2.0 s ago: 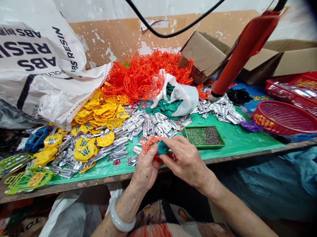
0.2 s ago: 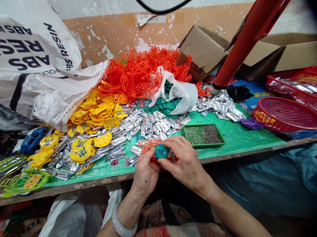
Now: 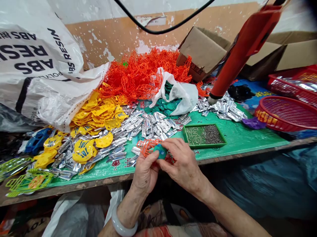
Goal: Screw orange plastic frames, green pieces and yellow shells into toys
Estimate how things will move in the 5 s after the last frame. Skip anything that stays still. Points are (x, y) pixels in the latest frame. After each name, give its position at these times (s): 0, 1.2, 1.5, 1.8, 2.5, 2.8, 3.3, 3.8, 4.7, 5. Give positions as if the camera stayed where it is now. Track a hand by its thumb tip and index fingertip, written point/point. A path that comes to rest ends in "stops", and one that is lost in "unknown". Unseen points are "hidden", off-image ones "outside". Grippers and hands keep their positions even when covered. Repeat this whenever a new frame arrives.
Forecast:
orange plastic frame: (153, 147) (170, 159) (174, 159) (181, 158) (180, 159) (183, 159) (183, 160) (183, 158) (178, 157) (178, 157)
green plastic piece: (159, 151) (169, 155) (174, 156) (181, 156) (181, 157) (183, 157) (183, 158) (184, 156) (179, 154) (178, 154)
red electric screwdriver: (243, 51) (243, 51) (227, 42) (211, 33) (240, 83) (242, 86) (242, 88) (240, 88) hidden (231, 105)
left hand: (158, 150)/(158, 144) (175, 156)/(168, 147) (179, 157)/(174, 148) (185, 157)/(181, 150) (185, 156)/(180, 151) (186, 157)/(182, 153) (187, 158)/(183, 154) (188, 156)/(184, 152) stops
right hand: (161, 156)/(159, 147) (238, 78)/(279, 49) (214, 63)/(231, 37) (181, 62)/(189, 50) (208, 98)/(214, 88) (211, 102)/(215, 96) (210, 103)/(214, 99) (209, 103)/(215, 99) (205, 132)/(216, 109) (200, 134)/(206, 118)

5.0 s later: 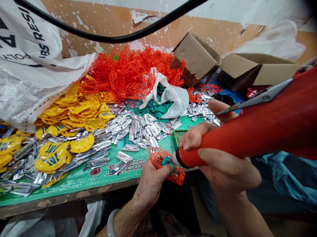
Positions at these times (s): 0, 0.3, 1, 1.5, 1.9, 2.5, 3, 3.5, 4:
red electric screwdriver: hidden (262, 133) hidden (244, 99) (238, 103) (234, 104) outside hidden hidden
left hand: (176, 165)/(174, 158) (175, 165)/(173, 159) (176, 164)/(174, 161) (174, 159)/(172, 157) (173, 159)/(168, 154) (171, 158)/(166, 151) (170, 157)/(165, 151) (168, 157)/(167, 151) (172, 157)/(168, 152)
right hand: (197, 148)/(204, 130) (190, 151)/(195, 140) (224, 125)/(246, 89) (207, 110)/(210, 112) (202, 114)/(206, 115) (200, 115)/(205, 117) (234, 119)/(242, 103) (220, 136)/(224, 118) (210, 136)/(218, 113)

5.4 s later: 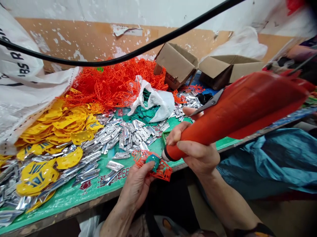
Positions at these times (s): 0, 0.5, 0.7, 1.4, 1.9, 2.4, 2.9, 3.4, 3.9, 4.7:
orange plastic frame: (154, 165) (156, 163) (156, 163) (156, 162) (155, 162) (153, 164) (152, 164) (153, 166) (155, 169) (128, 189)
green plastic piece: (153, 162) (157, 161) (156, 161) (157, 161) (155, 160) (153, 160) (153, 160) (154, 161) (155, 164) (136, 183)
red electric screwdriver: hidden (212, 104) (211, 104) (207, 105) (205, 104) (195, 126) (181, 130) (173, 138) (210, 120) (207, 48)
left hand: (155, 161)/(155, 157) (159, 160)/(156, 156) (159, 160)/(156, 157) (159, 159)/(156, 156) (157, 158)/(155, 154) (155, 157)/(156, 156) (154, 156)/(156, 155) (156, 157)/(157, 155) (157, 165)/(159, 159) (134, 178)/(133, 175)
right hand: (177, 139)/(180, 136) (183, 119)/(186, 121) (184, 118)/(187, 120) (183, 118)/(186, 119) (182, 116)/(186, 117) (184, 143)/(191, 116) (172, 149)/(179, 114) (164, 158)/(170, 126) (181, 141)/(183, 124) (153, 143)/(152, 143)

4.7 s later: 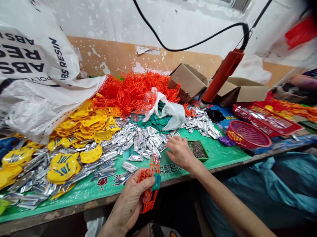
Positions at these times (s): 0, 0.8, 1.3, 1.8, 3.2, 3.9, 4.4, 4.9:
orange plastic frame: (149, 187) (145, 182) (146, 181) (147, 177) (158, 167) (158, 167) (168, 163) (167, 161)
green plastic piece: (156, 182) (151, 177) (152, 176) (154, 171) (159, 167) (158, 171) (163, 171) (168, 171)
silver plastic piece: hidden hidden hidden (160, 164) (166, 157) (170, 162) (167, 167) (168, 171)
left hand: (156, 177)/(153, 175) (147, 171)/(148, 168) (149, 172)/(150, 168) (155, 168)/(156, 163) (169, 167)/(154, 151) (165, 170)/(156, 153) (167, 172)/(170, 158) (164, 173)/(169, 166)
right hand: (167, 149)/(166, 148) (166, 148)/(165, 150) (167, 148)/(164, 149) (169, 162)/(162, 164) (168, 164)/(169, 155) (177, 161)/(176, 168) (174, 170)/(175, 174) (175, 173)/(176, 171)

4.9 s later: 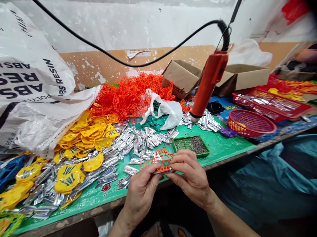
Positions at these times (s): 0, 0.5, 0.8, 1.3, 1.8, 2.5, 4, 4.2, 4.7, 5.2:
orange plastic frame: (161, 162) (166, 171) (168, 175) (169, 175) (168, 172) (164, 172) (159, 177) (162, 176) (167, 171) (168, 171)
green plastic piece: (163, 172) (168, 171) (170, 175) (171, 174) (169, 171) (165, 170) (161, 177) (165, 178) (170, 172) (170, 173)
red electric screwdriver: (209, 84) (209, 84) (209, 84) (209, 84) (209, 84) (209, 84) (209, 84) (209, 84) (186, 70) (204, 102)
silver plastic piece: (163, 172) hidden hidden hidden hidden hidden (160, 168) (162, 168) (165, 163) (168, 165)
left hand: (160, 174)/(164, 167) (159, 187)/(166, 180) (159, 195)/(167, 189) (159, 194)/(168, 188) (159, 191)/(165, 185) (155, 193)/(163, 191) (161, 174)/(162, 177) (164, 172)/(162, 176) (167, 167)/(169, 165) (169, 170)/(172, 169)
right hand: (170, 173)/(170, 171) (175, 186)/(175, 186) (179, 193)/(178, 192) (179, 192)/(179, 190) (180, 187)/(175, 182) (174, 187)/(169, 183) unknown

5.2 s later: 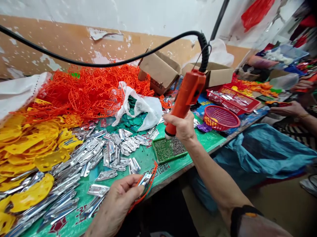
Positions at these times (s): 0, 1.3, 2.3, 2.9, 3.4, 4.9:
orange plastic frame: (146, 186) (148, 184) (144, 192) (146, 193) (141, 200) (134, 206)
red electric screwdriver: (185, 103) (183, 108) hidden (187, 131) hidden hidden
silver plastic piece: (145, 179) (147, 176) (146, 178) (148, 180) (141, 187) (135, 190)
left hand: (146, 186)/(151, 182) (150, 182)/(155, 179) (150, 186)/(156, 179) (151, 188)/(155, 183) (145, 196)/(147, 191) (141, 186)/(142, 186)
right hand: (164, 116)/(171, 110) (166, 120)/(171, 118) (149, 157)/(154, 153) (148, 162)/(155, 156) (154, 155)/(159, 148) (147, 147)/(145, 147)

